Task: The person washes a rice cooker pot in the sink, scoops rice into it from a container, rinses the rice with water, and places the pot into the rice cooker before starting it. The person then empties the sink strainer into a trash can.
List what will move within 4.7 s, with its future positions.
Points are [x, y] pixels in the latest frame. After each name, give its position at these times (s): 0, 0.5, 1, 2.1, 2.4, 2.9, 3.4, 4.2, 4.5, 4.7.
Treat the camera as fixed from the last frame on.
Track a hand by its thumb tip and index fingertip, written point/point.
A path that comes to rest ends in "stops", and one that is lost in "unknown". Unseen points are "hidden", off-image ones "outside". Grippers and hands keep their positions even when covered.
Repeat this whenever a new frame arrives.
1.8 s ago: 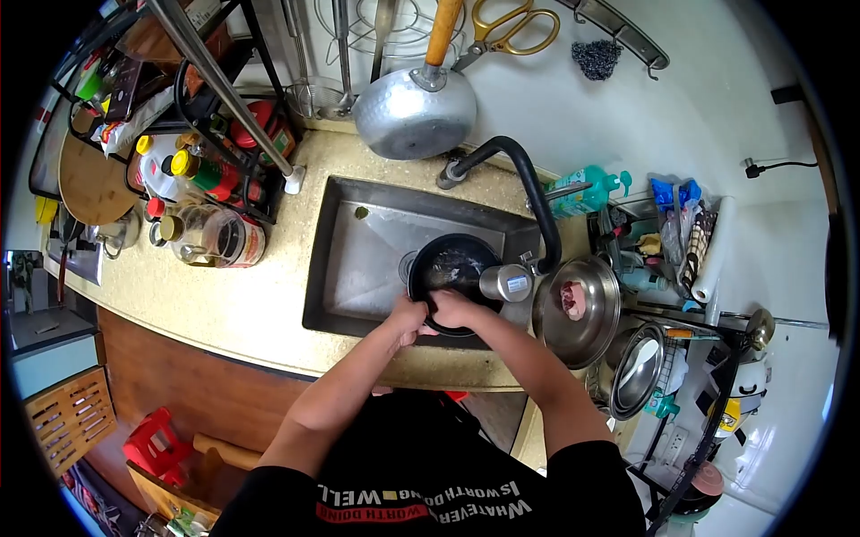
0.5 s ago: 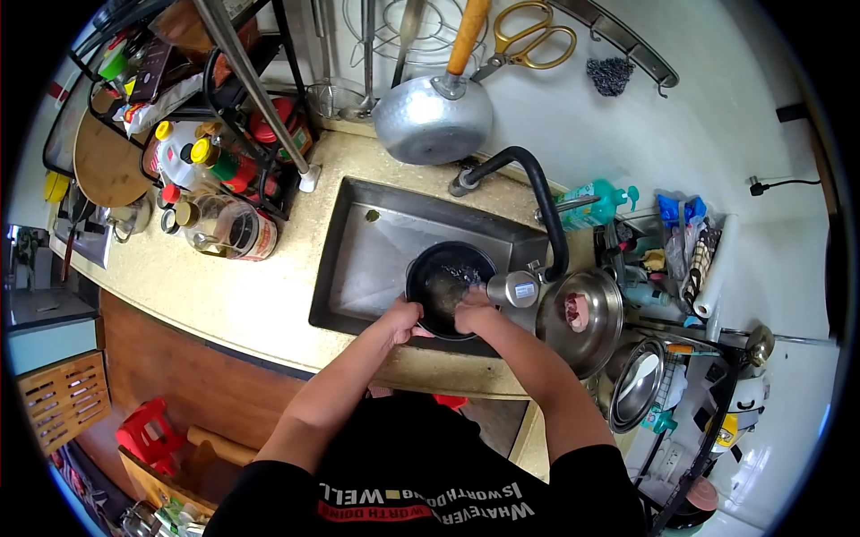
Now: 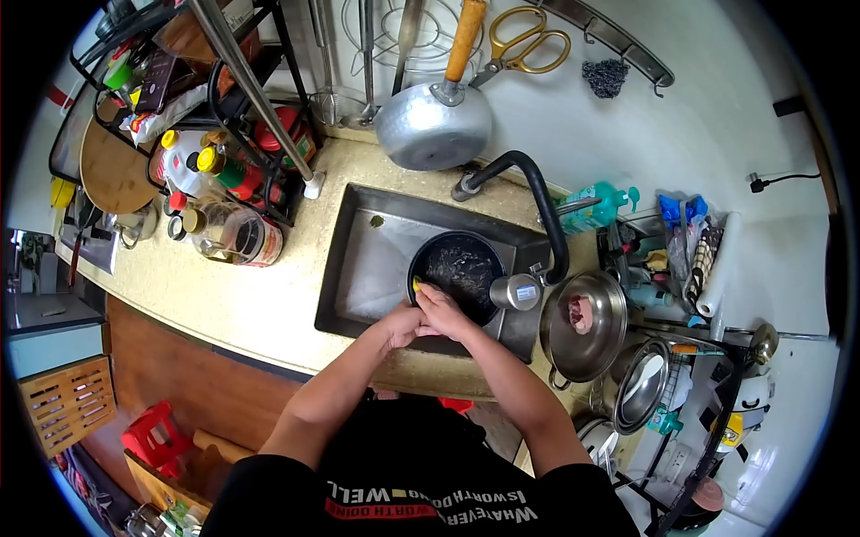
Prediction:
copper-colored rice cooker pot with black interior: [456, 278] [442, 282] [465, 295] [451, 291] [452, 289] [445, 291] [388, 252] [385, 257] [381, 265] [380, 273]
yellow-edged dish sponge: [418, 285] [462, 303] hidden hidden hidden hidden [460, 299] [463, 287] [470, 290] [474, 291]
left hand: [430, 308]/[435, 298] [414, 301]/[412, 283] [430, 308]/[433, 283] [425, 310]/[420, 286] [422, 307]/[419, 281] [413, 310]/[394, 280] [351, 283]/[357, 236] [329, 271]/[327, 232] [328, 279]/[321, 242] [327, 287]/[322, 250]
right hand: [418, 293]/[414, 282] [453, 324]/[456, 313] [473, 335]/[466, 331] [453, 281]/[457, 278] [423, 309]/[424, 307] [419, 312]/[415, 309] [485, 281]/[463, 278] [477, 268]/[471, 268] [471, 269]/[468, 273] [479, 269]/[473, 271]

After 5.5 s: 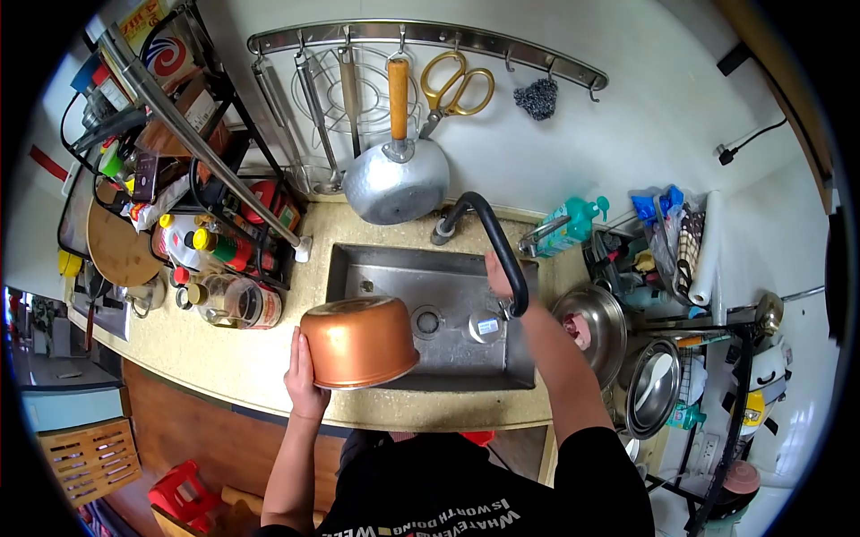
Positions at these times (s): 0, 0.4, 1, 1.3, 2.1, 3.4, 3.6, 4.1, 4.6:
copper-colored rice cooker pot with black interior: [359, 342] [354, 359] [340, 359] [332, 352] [334, 359] [281, 482] outside outside outside
yellow-edged dish sponge: hidden hidden hidden [558, 312] [516, 108] hidden hidden hidden hidden
left hand: [321, 357]/[303, 332] [318, 376]/[298, 353] [306, 374]/[284, 354] [297, 370]/[276, 345] [288, 387]/[273, 353] [281, 506]/[271, 496] outside outside outside
right hand: [486, 263]/[488, 264] [471, 207]/[473, 213] [496, 299]/[498, 299] [551, 315]/[556, 303] [520, 71]/[509, 86] [343, 403]/[346, 393] [300, 480]/[282, 465] outside/[301, 535] outside

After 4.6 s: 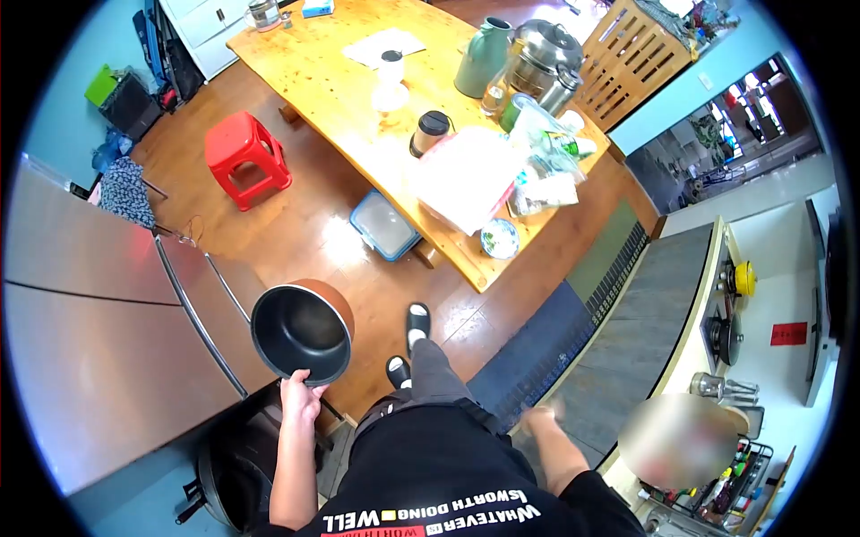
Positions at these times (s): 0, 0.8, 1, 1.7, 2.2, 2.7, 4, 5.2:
copper-colored rice cooker pot with black interior: [304, 330] [296, 253] [308, 257] [315, 256] [317, 258] [326, 258] [338, 248] [338, 237]
clear plastic rice bin lid: [384, 226] [384, 226] [382, 224] [363, 206] [375, 213] [397, 192] stops
clear plastic measuring cup: hidden hidden hidden hidden hidden [366, 204] [371, 218] [320, 210]
left hand: [305, 370]/[303, 358] [296, 270]/[295, 268] [306, 271]/[305, 269] [310, 270]/[311, 269] [310, 272]/[310, 270] [319, 271]/[319, 270] [328, 261]/[323, 259] [328, 255]/[316, 248]
right hand: [514, 407]/[519, 392] [358, 240]/[358, 246] [372, 236]/[366, 242] [365, 222]/[367, 229] [382, 231]/[374, 233] [403, 197]/[402, 202] [392, 225]/[393, 228] [333, 241]/[334, 239]

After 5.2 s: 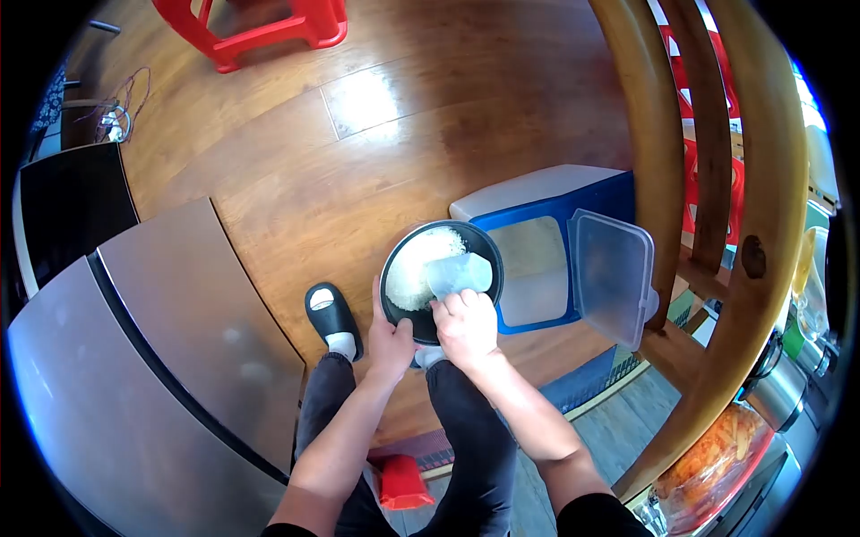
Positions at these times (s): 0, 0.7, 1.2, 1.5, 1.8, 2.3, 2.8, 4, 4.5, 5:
copper-colored rice cooker pot with black interior: [439, 282] [418, 273] [420, 276] [422, 275] [425, 278] [436, 279] [435, 287] outside outside outside
clear plastic measuring cup: [458, 275] [526, 251] [493, 238] [515, 240] [539, 271] [442, 298] [464, 291] hidden hidden hidden
left hand: [405, 324]/[375, 280] [393, 319]/[376, 287] [394, 320]/[378, 290] [396, 319]/[381, 288] [397, 322]/[371, 283] [398, 327]/[369, 281] [400, 329]/[373, 284] outside outside outside
right hand: [438, 317]/[443, 317] [517, 249]/[516, 257] [505, 231]/[503, 232] [530, 253]/[527, 251] [556, 288]/[553, 283] [423, 328]/[431, 330] [455, 322]/[460, 326] outside/[544, 526] outside outside

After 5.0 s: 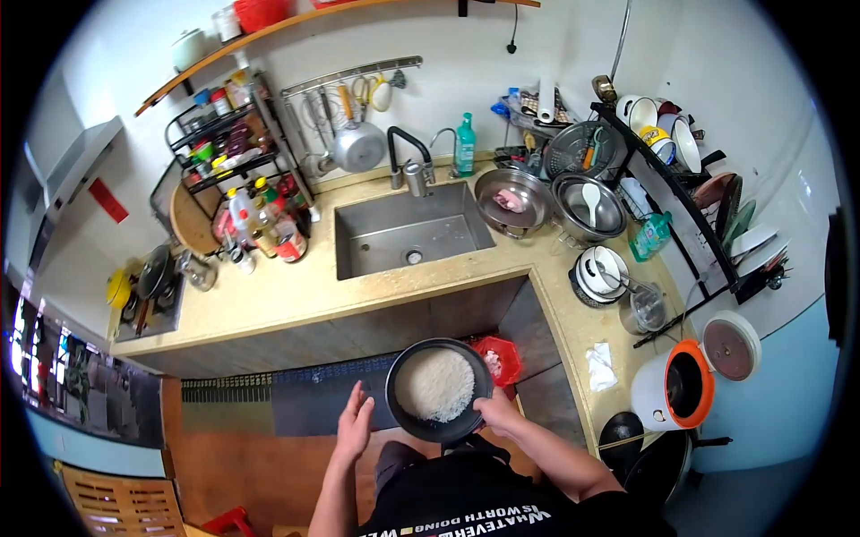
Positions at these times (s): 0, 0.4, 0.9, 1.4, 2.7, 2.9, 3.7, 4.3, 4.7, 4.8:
copper-colored rice cooker pot with black interior: [438, 389] [484, 331] [486, 290] [483, 263] [426, 217] [422, 218] [441, 217] [419, 222] [419, 210] [419, 208]
left hand: [370, 400]/[360, 383] [358, 275]/[361, 282] [397, 213]/[398, 200] [424, 171]/[410, 158] [383, 244]/[383, 235] [391, 219]/[385, 236] [425, 232]/[429, 236] [405, 235]/[401, 242] [404, 223]/[400, 222] [405, 222]/[401, 220]
right hand: [473, 406]/[469, 391] [497, 356]/[504, 346] [491, 307]/[499, 308] [503, 272]/[505, 271] [440, 226]/[446, 224] [433, 232]/[438, 232] [449, 229]/[452, 231] [429, 234]/[429, 237] [438, 210]/[442, 212] [442, 216]/[445, 218]

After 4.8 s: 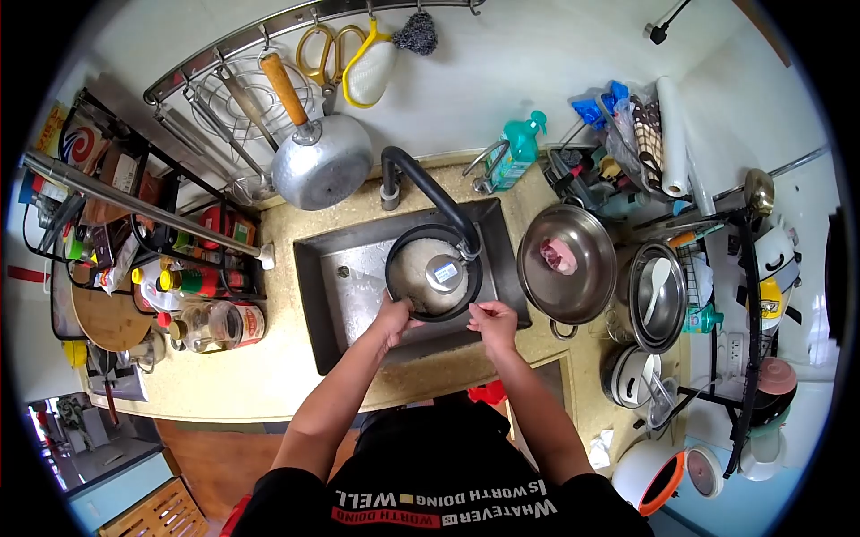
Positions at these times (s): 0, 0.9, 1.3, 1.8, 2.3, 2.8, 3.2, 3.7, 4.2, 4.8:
copper-colored rice cooker pot with black interior: [433, 273] [380, 297] [448, 290] [450, 296] [438, 287] [433, 285] stops
left hand: [411, 305]/[403, 286] [364, 326]/[349, 311] [423, 319]/[417, 299] [421, 319]/[417, 296] [414, 315]/[408, 293] [410, 314]/[406, 294] stops
right hand: [471, 305]/[475, 306] [450, 283]/[449, 279] [453, 275]/[461, 268] [441, 323]/[440, 324] [436, 297]/[438, 284] [434, 294]/[436, 285] [426, 283]/[427, 281] [418, 290]/[417, 279] [410, 293]/[409, 283] [424, 290]/[427, 277]

